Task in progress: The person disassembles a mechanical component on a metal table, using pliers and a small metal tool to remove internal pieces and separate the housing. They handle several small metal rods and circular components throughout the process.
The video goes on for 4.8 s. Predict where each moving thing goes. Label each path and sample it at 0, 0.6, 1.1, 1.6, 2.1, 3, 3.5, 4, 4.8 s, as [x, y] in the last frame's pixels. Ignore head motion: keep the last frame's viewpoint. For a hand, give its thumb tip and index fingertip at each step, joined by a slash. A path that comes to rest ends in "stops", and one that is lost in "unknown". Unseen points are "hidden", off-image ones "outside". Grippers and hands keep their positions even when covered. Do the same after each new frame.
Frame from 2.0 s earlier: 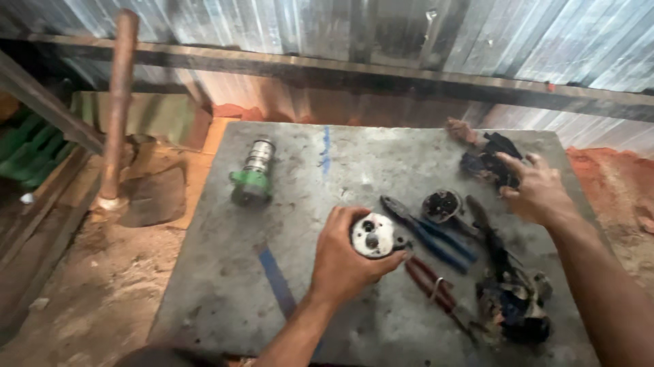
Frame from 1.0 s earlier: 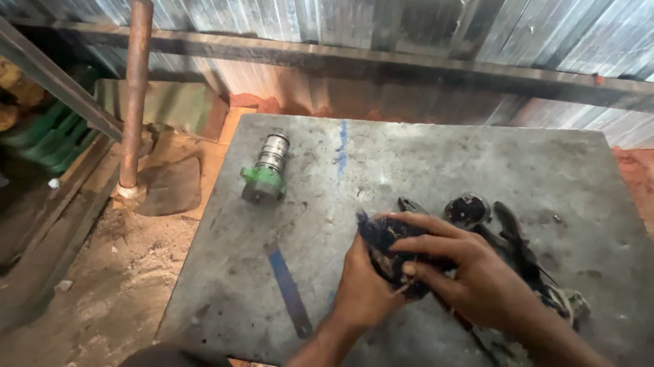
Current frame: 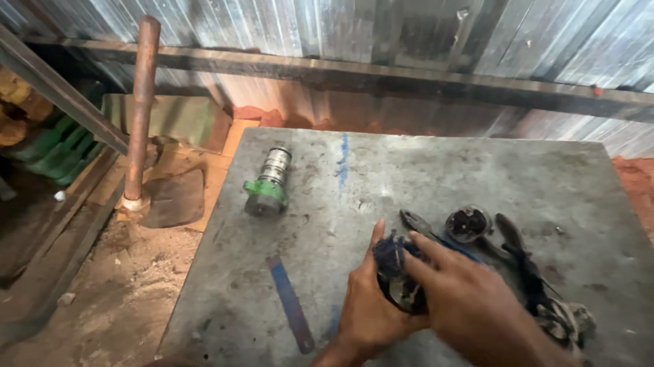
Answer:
cylindrical metal pump housing: [401, 291] [397, 271] [399, 292] [396, 281] [391, 265] [402, 284] [423, 304] [432, 302] [429, 308]
dark blue and brown rag: [396, 260] [427, 267] [401, 263] [417, 253] [462, 293] [427, 275] [447, 285] [454, 286] [461, 301]
left hand: [436, 311]/[378, 219] [427, 300]/[364, 219] [435, 311]/[387, 225] [433, 308]/[375, 220] [425, 287]/[369, 218] [437, 312]/[397, 223] [452, 331]/[433, 250] [463, 333]/[428, 236] [455, 331]/[423, 238]
right hand: [425, 281]/[401, 255] [435, 292]/[417, 268] [399, 265]/[404, 244] [425, 276]/[402, 253] [462, 302]/[439, 297] [427, 273]/[417, 258] [439, 293]/[431, 261] [444, 288]/[449, 276] [453, 309]/[443, 292]

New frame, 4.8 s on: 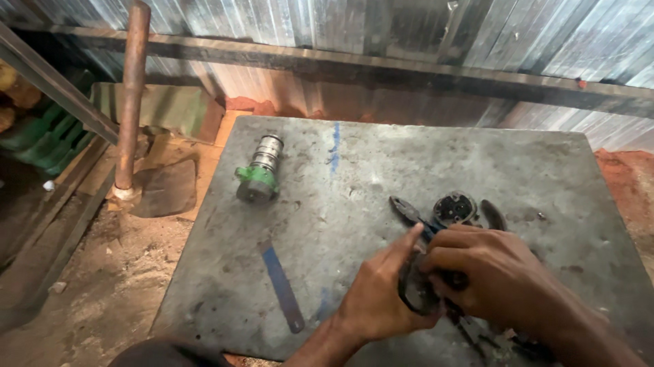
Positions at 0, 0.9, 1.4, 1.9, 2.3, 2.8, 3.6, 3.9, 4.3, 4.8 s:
cylindrical metal pump housing: [415, 287] [382, 271] [379, 256] [380, 251] [383, 256] [391, 275] [404, 279] [404, 277] [403, 279] [403, 272]
dark blue and brown rag: [446, 280] [453, 228] [423, 264] [418, 287] [417, 256] [404, 270] [434, 266] [430, 268] [432, 299] [448, 277]
small metal plunger rod: hidden [382, 278] [379, 262] [380, 257] [383, 261] hidden hidden hidden hidden [403, 280]
left hand: [440, 308]/[410, 221] [406, 295]/[376, 213] [403, 279]/[369, 204] [406, 275]/[372, 203] [407, 279]/[376, 207] [424, 295]/[393, 216] [436, 305]/[403, 224] [430, 301]/[401, 222] [427, 302]/[405, 220] [423, 300]/[391, 212]
right hand: [438, 289]/[429, 273] [443, 207]/[448, 202] [437, 251]/[432, 243] [412, 299]/[428, 288] [436, 252]/[435, 254] [401, 266]/[398, 255] [413, 267]/[415, 258] [413, 267]/[416, 259] [405, 264]/[415, 257] [442, 242]/[444, 235]

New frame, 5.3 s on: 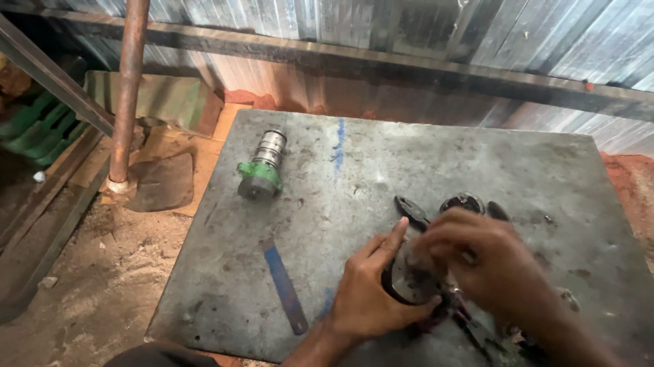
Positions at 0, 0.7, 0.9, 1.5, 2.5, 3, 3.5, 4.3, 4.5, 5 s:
cylindrical metal pump housing: [409, 277] [388, 250] [386, 248] [394, 256] [405, 271] [399, 269] [400, 276] [394, 271] [397, 276] [395, 268]
dark blue and brown rag: [431, 270] [430, 290] stops
black needle-nose pliers: [498, 212] [498, 212] [508, 227] [568, 209] [453, 235] [377, 228] [347, 219] [337, 224] [336, 220] [450, 253]
small metal plunger rod: [407, 273] [387, 254] [385, 253] [394, 261] [403, 277] [397, 275] [397, 281] [392, 276] [394, 282] [394, 274]
left hand: [438, 303]/[402, 213] [414, 272]/[385, 205] [413, 272]/[382, 205] [420, 279]/[390, 211] [426, 295]/[403, 221] [421, 293]/[395, 220] [421, 299]/[398, 224] [418, 294]/[391, 224] [419, 299]/[395, 229] [419, 291]/[395, 222]
right hand: [431, 254]/[416, 246] [523, 205]/[526, 195] [489, 230]/[508, 200] [543, 205]/[561, 179] [504, 239]/[507, 164] [488, 234]/[506, 221] [434, 242]/[431, 196] [434, 229]/[408, 212] [461, 213]/[429, 199] [491, 242]/[472, 242]

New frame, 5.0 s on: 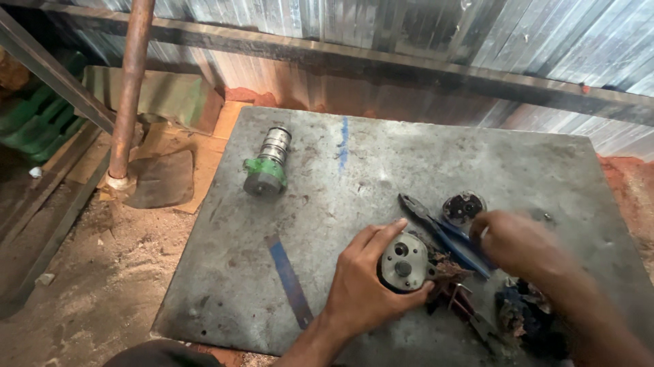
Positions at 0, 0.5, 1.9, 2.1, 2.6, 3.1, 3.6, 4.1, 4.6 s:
cylindrical metal pump housing: [404, 263] [405, 264] [406, 262] [407, 262] [403, 256] [389, 245] [392, 244] [387, 242] [399, 240]
blue-handled pliers: [437, 229] [437, 229] [439, 234] [433, 227] [468, 193] [456, 272] [449, 273] [440, 271] [456, 273]
black needle-nose pliers: [485, 240] [476, 257] stops
small metal plunger rod: [403, 269] [404, 270] [405, 267] [406, 268] [402, 261] [390, 248] [393, 246] [391, 243] [403, 241]
left hand: [427, 286]/[403, 218] [427, 287]/[403, 220] [430, 286]/[407, 222] [429, 286]/[407, 222] [426, 283]/[403, 217] [420, 266]/[388, 210] [425, 262]/[382, 209] [416, 261]/[375, 210] [424, 260]/[391, 212]
right hand: [491, 239]/[472, 239] [474, 253]/[475, 259] [443, 257]/[458, 228] [444, 248]/[445, 235] [488, 240]/[448, 204] [503, 302]/[451, 240] [482, 314]/[453, 249] [479, 296]/[445, 242] [491, 300]/[452, 239]

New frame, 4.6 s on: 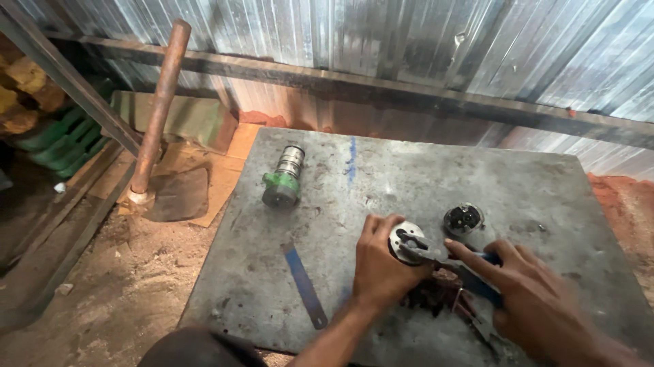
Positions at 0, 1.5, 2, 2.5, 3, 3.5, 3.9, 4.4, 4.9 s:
cylindrical metal pump housing: [407, 243] [415, 245] [402, 252] [400, 254] [400, 249] [395, 243] [403, 261] [404, 267] [412, 256]
blue-handled pliers: [457, 265] [467, 269] [533, 206] [474, 206] [460, 234] [456, 240] [469, 224] [458, 234] [444, 250]
small metal plunger rod: [410, 245] [417, 243] [469, 193] [422, 183] [446, 196] [435, 186] [453, 174] [441, 191] [416, 209]
left hand: [429, 260]/[399, 218] [440, 272]/[420, 226] [423, 282]/[416, 236] [420, 279]/[408, 233] [420, 270]/[407, 224] [415, 263]/[401, 221] [422, 284]/[415, 237] [420, 278]/[413, 240] [429, 273]/[419, 235]
right hand: [491, 301]/[455, 244] [516, 310]/[456, 243] [575, 248]/[535, 191] [505, 265]/[473, 204] [502, 287]/[433, 233] [486, 272]/[433, 237] [488, 257]/[445, 224] [485, 271]/[443, 238] [481, 286]/[444, 262]

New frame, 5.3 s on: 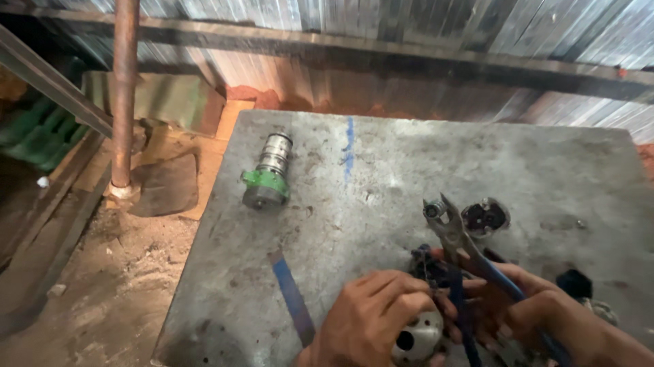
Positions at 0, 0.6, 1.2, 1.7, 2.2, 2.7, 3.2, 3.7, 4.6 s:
cylindrical metal pump housing: [417, 334] [411, 316] [410, 316] [406, 312] [409, 297] [415, 290] [381, 284] [311, 227] [375, 288]
blue-handled pliers: [468, 263] [464, 262] [461, 264] [458, 267] [458, 269] [464, 267] [481, 270] [505, 252] [490, 259]
small metal plunger rod: [434, 210] [429, 211] [425, 216] [423, 221] [420, 222] [423, 218] [438, 214] [478, 178] [450, 207]
left hand: [446, 350]/[419, 305] [443, 333]/[413, 285] [441, 332]/[414, 291] [441, 332]/[411, 286] [437, 322]/[394, 314] [436, 331]/[397, 309] [401, 338]/[378, 315] [268, 226]/[291, 222] [407, 308]/[377, 292]
right hand: [512, 320]/[452, 265] [508, 316]/[452, 265] [509, 323]/[449, 269] [506, 326]/[448, 273] [509, 329]/[459, 288] [512, 323]/[463, 276] [540, 342]/[454, 265] [553, 328]/[469, 240] [543, 350]/[463, 253]

